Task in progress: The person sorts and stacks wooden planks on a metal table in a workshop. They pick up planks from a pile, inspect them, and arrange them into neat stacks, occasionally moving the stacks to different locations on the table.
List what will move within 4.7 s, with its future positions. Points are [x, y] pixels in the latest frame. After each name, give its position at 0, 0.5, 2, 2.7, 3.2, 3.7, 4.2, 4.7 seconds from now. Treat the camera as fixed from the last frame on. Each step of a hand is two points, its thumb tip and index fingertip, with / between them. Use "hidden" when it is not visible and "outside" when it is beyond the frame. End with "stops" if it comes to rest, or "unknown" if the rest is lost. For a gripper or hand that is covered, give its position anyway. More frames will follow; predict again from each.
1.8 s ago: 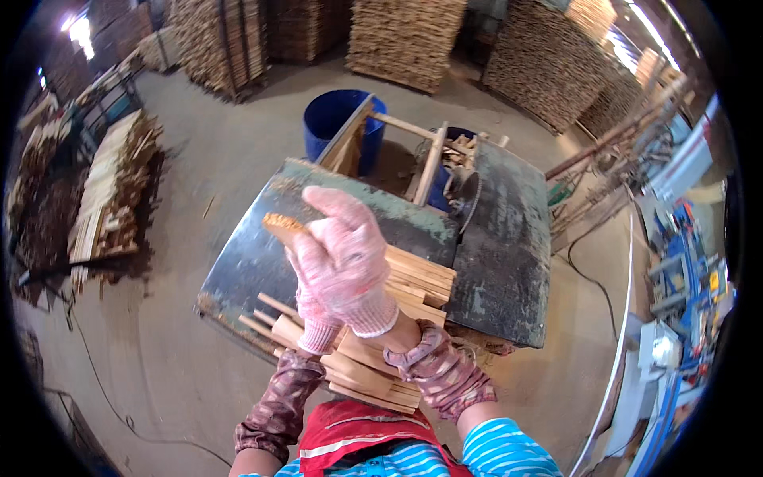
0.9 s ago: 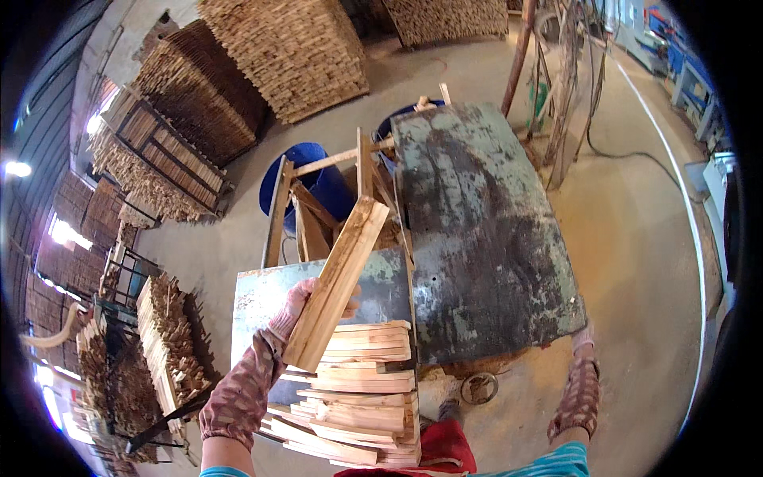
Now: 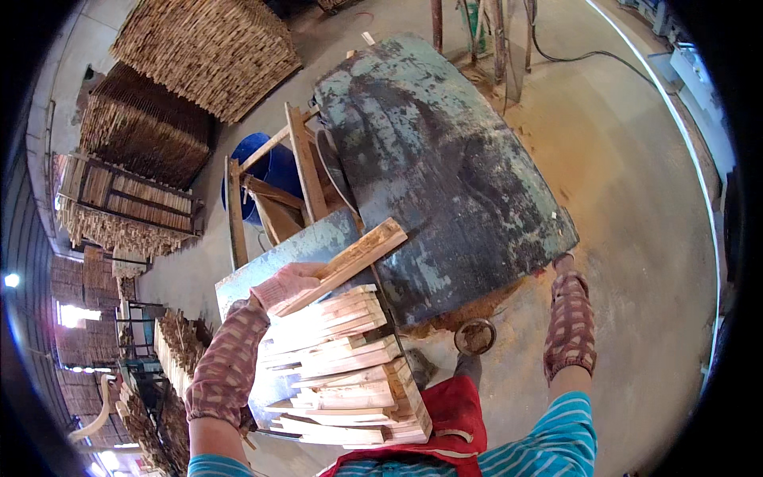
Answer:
small bunch of wooden slats: [342, 266] [352, 258] [319, 231] [314, 279] [331, 274] [343, 305] hidden hidden
large bundle of wooden strips: [340, 370] [340, 370] [340, 370] [340, 370] [340, 370] [339, 385] [277, 338] [257, 337]
sliding metal saw table: [310, 316] [310, 316] [307, 279] [317, 325] [318, 322] [312, 339] stops
left hand: [320, 286]/[327, 268] [324, 276]/[328, 265] [308, 234]/[303, 237] [304, 275]/[304, 277] [318, 275]/[320, 272] [343, 318]/[342, 294] [241, 304]/[246, 298] [218, 316]/[236, 309]
right hand: [553, 248]/[556, 253] [486, 412]/[482, 411] [581, 239]/[574, 234] [572, 237]/[575, 238] [543, 366]/[539, 360] [435, 423]/[432, 430] [349, 331]/[360, 319] [316, 327]/[340, 302]

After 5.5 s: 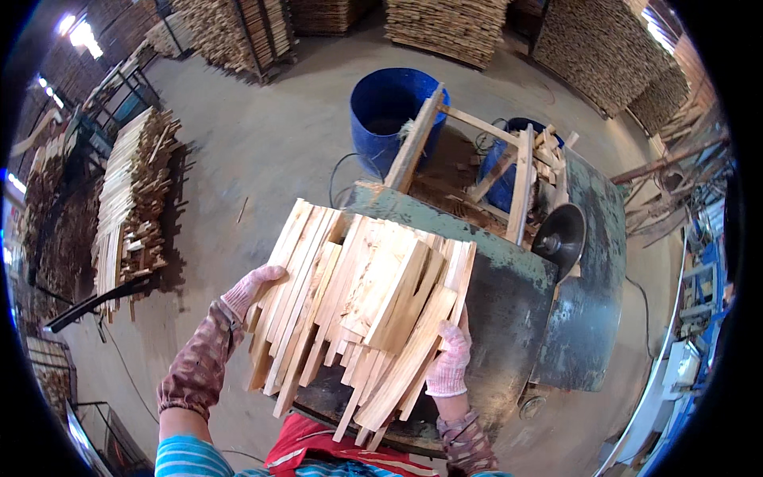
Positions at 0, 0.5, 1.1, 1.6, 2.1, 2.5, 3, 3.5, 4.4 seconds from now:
large bundle of wooden strips: [364, 310] [280, 331] [176, 438] [118, 432] [77, 398] [64, 384] [55, 373] [48, 364] hidden
left hand: [286, 272]/[300, 276] [236, 326]/[248, 294] outside/[225, 466] outside [110, 437]/[117, 433] [90, 419]/[96, 414] [73, 400]/[77, 396] [63, 387]/[66, 383] [75, 417]/[76, 416]
right hand: [448, 327]/[455, 298] [417, 271]/[404, 216] [156, 363]/[146, 339] [105, 391]/[106, 380] [71, 364]/[71, 359] [59, 358]/[59, 356] [55, 350]/[54, 345] [46, 345]/[46, 344] [54, 384]/[55, 386]

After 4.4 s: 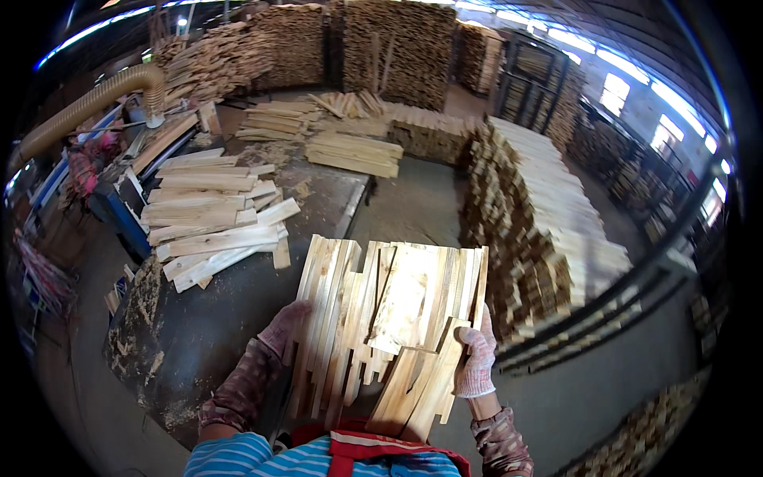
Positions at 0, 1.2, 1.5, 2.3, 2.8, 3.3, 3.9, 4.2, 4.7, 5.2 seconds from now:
large bundle of wooden strips: [387, 328] [294, 151] [277, 137] [261, 173] stops
bunch of short wood pieces: [402, 298] [402, 298] [402, 298] [402, 298] [402, 298] [402, 298] [262, 115] [256, 124] [261, 118] [261, 118]
narrow pale wooden slat: [435, 382] [435, 382] [435, 382] [435, 382] [435, 382] [281, 171] [281, 167] [282, 170] [280, 165] [286, 110]
short brown wood pieces: [399, 391] [399, 391] [399, 391] [399, 391] [399, 391] [265, 183] hidden hidden hidden hidden
left hand: [310, 305]/[324, 308] [256, 162]/[259, 172] [242, 139]/[241, 151] [233, 185]/[231, 200] [247, 186]/[231, 196] [262, 183]/[246, 182] [247, 159]/[241, 162] [257, 166]/[241, 177] [262, 166]/[241, 166] [267, 171]/[249, 169]
right hand: [465, 334]/[473, 299] [325, 135]/[322, 136] [301, 129]/[296, 132] [283, 157]/[281, 158] [280, 165]/[277, 155] [293, 178]/[289, 166] [290, 177]/[287, 165] [291, 175]/[289, 165] [294, 172]/[289, 160] [270, 139]/[262, 133]

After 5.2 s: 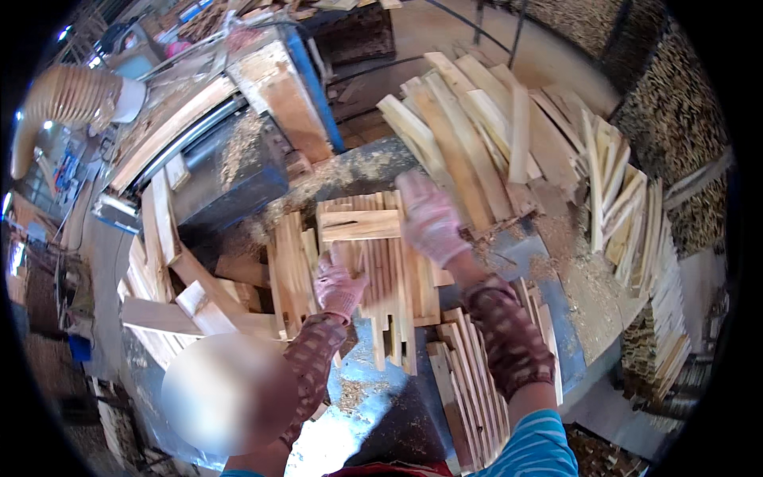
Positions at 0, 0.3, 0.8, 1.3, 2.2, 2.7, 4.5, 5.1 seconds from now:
bunch of short wood pieces: [360, 224] [349, 221] [419, 413] [436, 412] [494, 384] [562, 365] hidden hidden
pale wooden plank: hidden hidden hidden hidden hidden hidden [311, 357] [265, 404]
left hand: [362, 274]/[334, 241] [360, 278]/[333, 246] [430, 445]/[413, 406] [440, 413]/[433, 404] [481, 389]/[484, 386] [442, 403]/[435, 394] [380, 435]/[384, 440] [307, 444]/[316, 430]
right hand: [417, 210]/[412, 176] [371, 253]/[381, 219] [426, 433]/[433, 412] [431, 432]/[440, 417] [479, 405]/[499, 385] [565, 375]/[567, 350] [426, 391]/[431, 367] [307, 453]/[295, 431]

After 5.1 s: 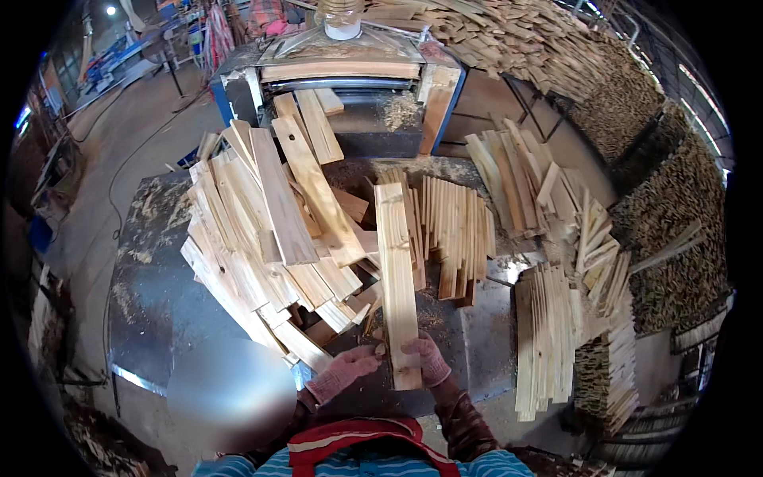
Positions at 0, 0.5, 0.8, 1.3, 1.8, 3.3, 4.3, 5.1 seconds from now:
pale wooden plank: [397, 284] [297, 253] [246, 269] [203, 279] [229, 312] [163, 211] stops
pale wooden plank: hidden hidden hidden hidden hidden [161, 292] [158, 366] [158, 341]
pale wooden plank: hidden hidden hidden hidden hidden hidden [197, 321] [183, 327]
long wooden plank: hidden hidden hidden hidden hidden hidden [229, 233] [319, 347]
left hand: [372, 362]/[378, 351] [300, 324]/[314, 304] [247, 305]/[264, 289] [189, 302]/[168, 281] [174, 323]/[166, 299] [184, 302]/[205, 296] [222, 333]/[228, 327] [188, 377]/[173, 366]
right hand: [407, 348]/[387, 332] [326, 324]/[317, 310] [304, 288]/[302, 280] [242, 329]/[237, 308] [247, 299]/[250, 271] [292, 282]/[308, 260] [287, 335]/[283, 307] outside

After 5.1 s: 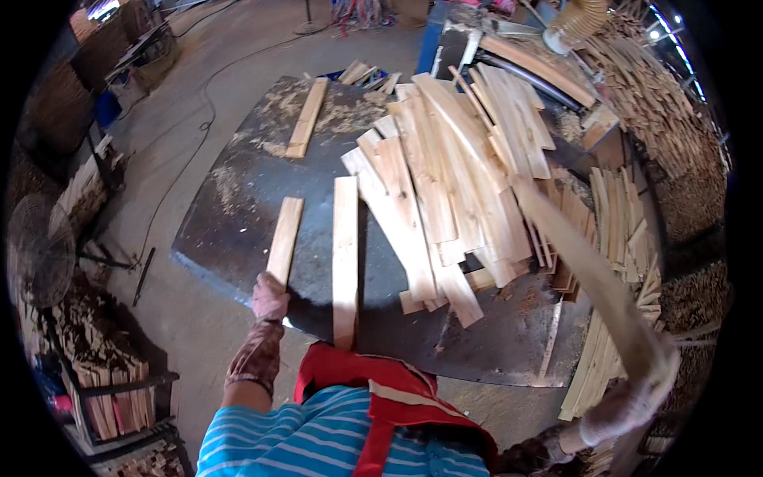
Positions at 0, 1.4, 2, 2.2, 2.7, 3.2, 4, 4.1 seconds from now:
pale wooden plank: [283, 247] [307, 200] [277, 239] [277, 239] hidden hidden hidden hidden
pale wooden plank: hidden [447, 204] [431, 183] [405, 187] [256, 257] stops
pale wooden plank: hidden hidden hidden hidden [454, 149] [370, 208] [329, 255] [325, 263]
long pale wooden plank: hidden hidden [516, 106] [516, 106] [516, 106] [516, 106] [507, 149] [516, 154]
left hand: [286, 296]/[270, 279] [308, 271]/[280, 249] [435, 236]/[417, 211] [401, 228]/[402, 221] [251, 291]/[247, 290] [389, 233]/[394, 228] [332, 285]/[332, 274] [325, 289]/[316, 275]
right hand: [660, 377]/[678, 346] [434, 288]/[476, 265] [422, 273]/[415, 257] [452, 227]/[471, 209] [462, 215]/[487, 194] [398, 281]/[414, 255] [458, 269]/[491, 244] [445, 269]/[487, 248]

